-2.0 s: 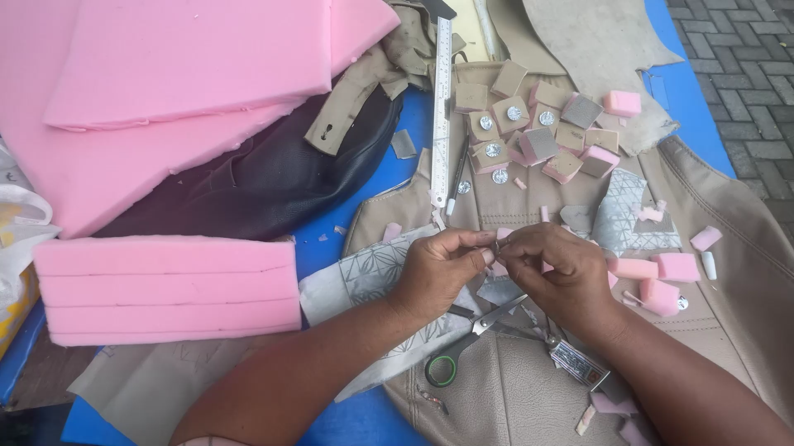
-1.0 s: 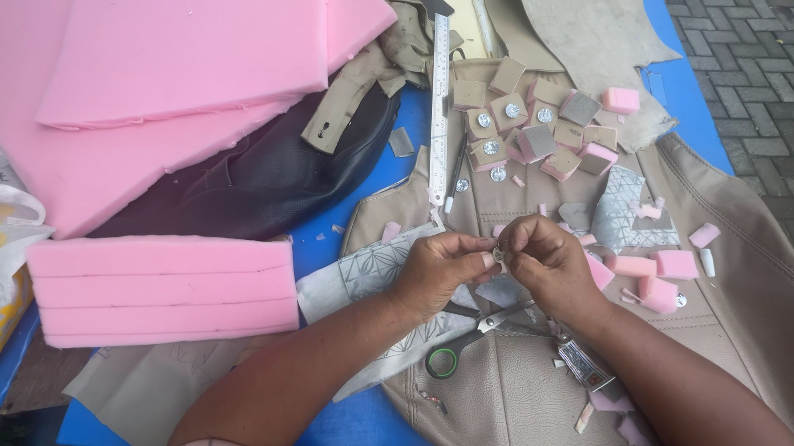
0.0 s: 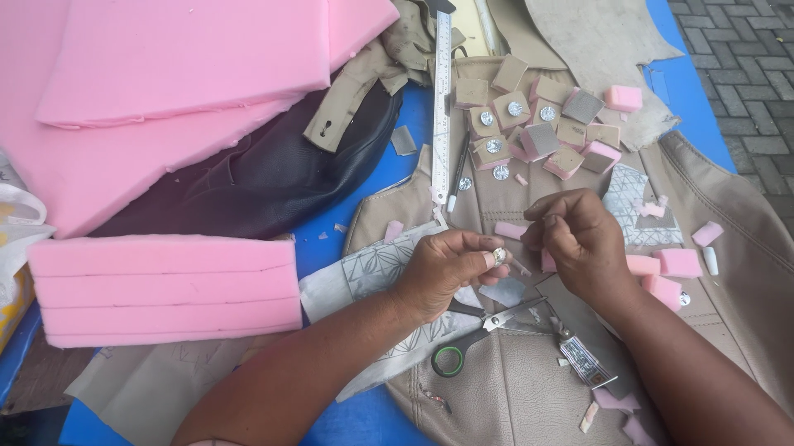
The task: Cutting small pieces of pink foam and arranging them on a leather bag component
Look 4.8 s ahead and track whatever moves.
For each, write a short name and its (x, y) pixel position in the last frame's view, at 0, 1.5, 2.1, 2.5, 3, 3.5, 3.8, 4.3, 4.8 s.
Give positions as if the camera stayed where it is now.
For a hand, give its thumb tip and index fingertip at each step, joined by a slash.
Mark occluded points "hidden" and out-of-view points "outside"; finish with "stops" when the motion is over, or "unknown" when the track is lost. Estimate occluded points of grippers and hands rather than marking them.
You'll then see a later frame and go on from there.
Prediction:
left hand: (495, 258)/(501, 245) (501, 259)/(509, 249) (501, 259)/(508, 252) (498, 256)/(508, 257) (505, 260)/(510, 248) (493, 262)/(505, 249) (485, 263)/(492, 218) (487, 272)/(496, 215) (488, 275)/(495, 214)
right hand: (545, 215)/(542, 224) (514, 249)/(518, 257) (512, 254)/(516, 256) (511, 253)/(517, 258) (511, 251)/(516, 252) (557, 236)/(546, 257) (520, 250)/(521, 251) (507, 273)/(508, 263) (515, 269)/(508, 269)

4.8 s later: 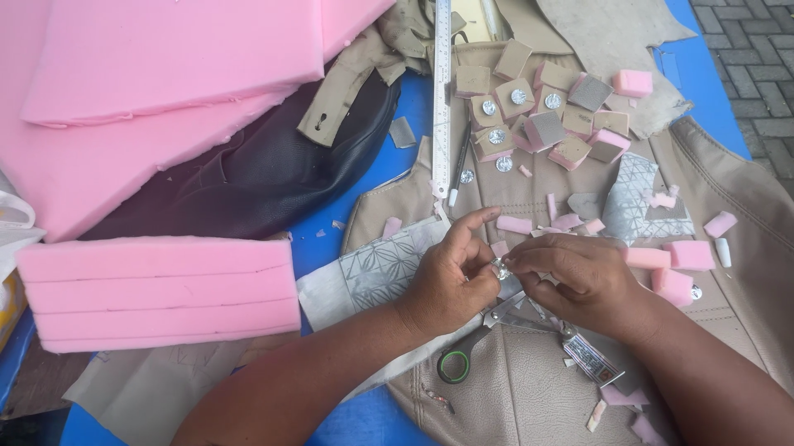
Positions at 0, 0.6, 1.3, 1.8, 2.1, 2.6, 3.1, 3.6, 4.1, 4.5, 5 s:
shiny rhinestone button: (500, 269) (502, 275) (503, 253) (501, 252) (505, 255) (506, 260) (501, 254) (500, 256) (505, 273) (501, 265) (499, 259)
left hand: (489, 272)/(497, 209) (491, 276)/(507, 214) (503, 258)/(506, 239) (498, 261)/(500, 241) (501, 264)/(505, 243) (498, 267)/(504, 247) (496, 264)/(499, 242) (494, 266)/(500, 244) (503, 278)/(511, 260) (499, 273)/(507, 256) (496, 269)/(503, 249)
right hand: (517, 267)/(511, 267) (515, 266)/(527, 263) (518, 259)/(534, 254) (513, 257)/(523, 255) (518, 261)/(536, 250) (520, 265)/(528, 249) (532, 250)/(536, 239) (512, 254)/(515, 262) (542, 242)/(539, 244) (601, 239)/(592, 232) (560, 236)/(543, 217)

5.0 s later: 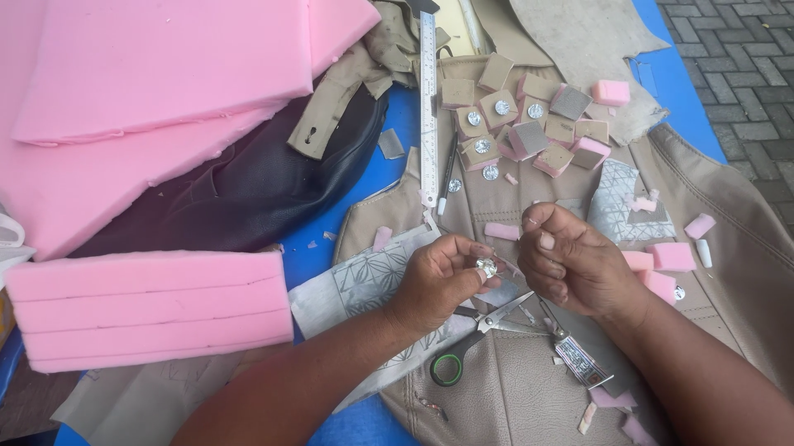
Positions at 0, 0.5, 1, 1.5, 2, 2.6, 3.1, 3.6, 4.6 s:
right hand: (543, 243)/(527, 226) (520, 283)/(517, 242) (510, 248)/(504, 233) (508, 267)/(507, 257) (498, 266)/(500, 262) (499, 263)/(499, 259) (506, 260)/(499, 262) (509, 258)/(498, 267) (505, 263)/(500, 261)

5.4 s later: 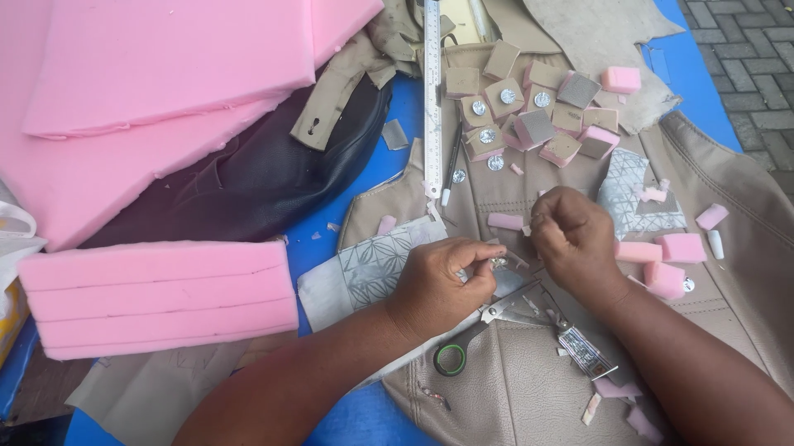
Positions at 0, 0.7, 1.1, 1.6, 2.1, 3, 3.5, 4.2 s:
pink foam slab with drawn lines: (159, 297) (159, 297) (159, 297) (159, 297) (159, 297) (159, 297) (159, 297) (141, 327)
left hand: (488, 262)/(499, 251) (471, 237)/(470, 262) (486, 256)/(491, 228) (471, 234)/(466, 246) (515, 259)/(511, 243) (480, 273)/(487, 235) (466, 260)/(477, 233) (274, 268)/(292, 246)
right hand: (545, 212)/(539, 224) (545, 203)/(541, 229) (511, 237)/(505, 248) (498, 271)/(480, 242) (490, 343)/(471, 242) (501, 314)/(489, 295) (494, 309)/(491, 289) (486, 312)/(476, 282)

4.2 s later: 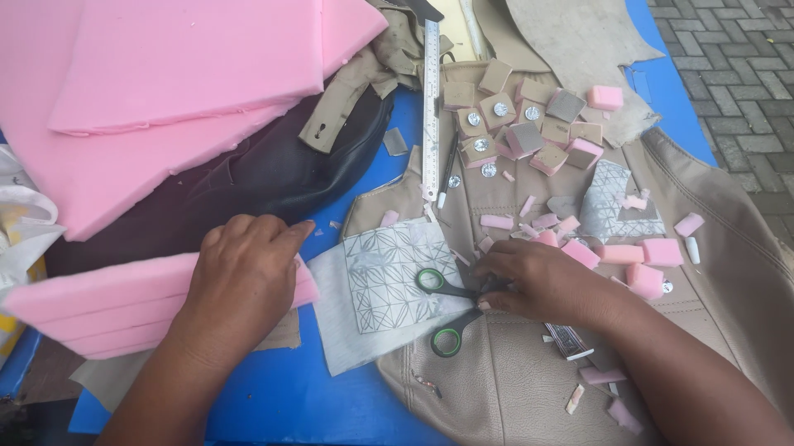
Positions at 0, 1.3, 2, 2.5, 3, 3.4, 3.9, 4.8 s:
pink foam slab with drawn lines: (159, 301) (357, 275) (456, 310) (446, 324) (431, 309) (408, 271) (369, 245) (393, 246)
black and green handled scissors: (479, 302) (484, 306) (547, 215) (515, 215) (499, 211) (526, 200) (524, 229) (516, 262)
left hand: (282, 254)/(299, 235) (408, 233)/(399, 214) (463, 268)/(471, 254) (476, 282)/(449, 275) (465, 263)/(453, 244) (426, 197)/(420, 191) (396, 193)/(379, 185) (418, 208)/(408, 189)
right hand: (479, 305)/(471, 277) (478, 334)/(472, 287) (530, 239)/(544, 215) (548, 226)/(557, 211) (527, 229)/(532, 213) (520, 233)/(529, 215) (550, 287)/(529, 269) (537, 314)/(556, 299)

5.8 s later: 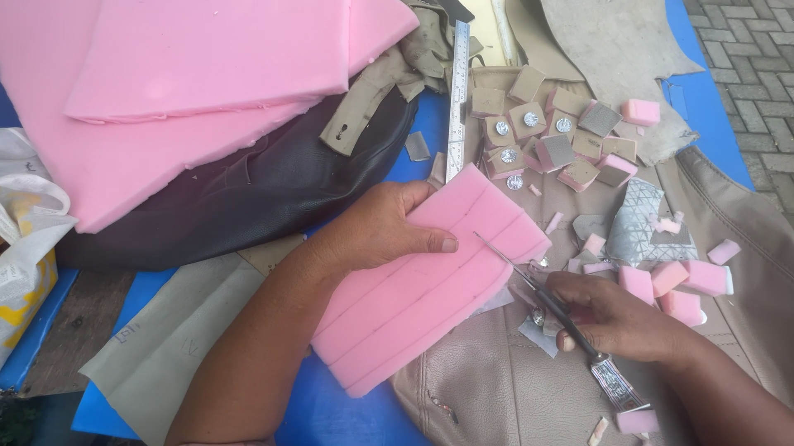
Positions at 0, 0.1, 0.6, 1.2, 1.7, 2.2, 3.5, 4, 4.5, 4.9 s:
pink foam slab with drawn lines: (422, 281) (421, 282) (424, 292) (427, 304) (431, 316) (446, 342) (466, 367) (467, 368) (468, 374) (444, 347)
black and green handled scissors: (537, 289) (534, 286) (532, 285) (529, 287) (529, 286) (546, 292) (566, 329) (546, 317) (538, 308) (552, 253)
narrow pink foam strip: hidden hidden hidden hidden hidden hidden hidden hidden (557, 287) (496, 211)
left hand: (453, 243)/(443, 225) (453, 244)/(439, 225) (460, 250)/(456, 230) (465, 233)/(424, 241) (470, 242)/(460, 256) (482, 263)/(490, 168) (497, 321)/(529, 252) (495, 321)/(526, 246) (499, 322)/(533, 247) (487, 264)/(488, 181)
right hand: (557, 345)/(553, 329) (551, 337)/(562, 337) (546, 333)/(555, 338) (543, 333)/(554, 345) (542, 333)/(558, 335) (569, 335)/(586, 334) (563, 364)/(546, 341) (562, 342)/(531, 311) (540, 333)/(504, 290) (568, 304)/(572, 312)

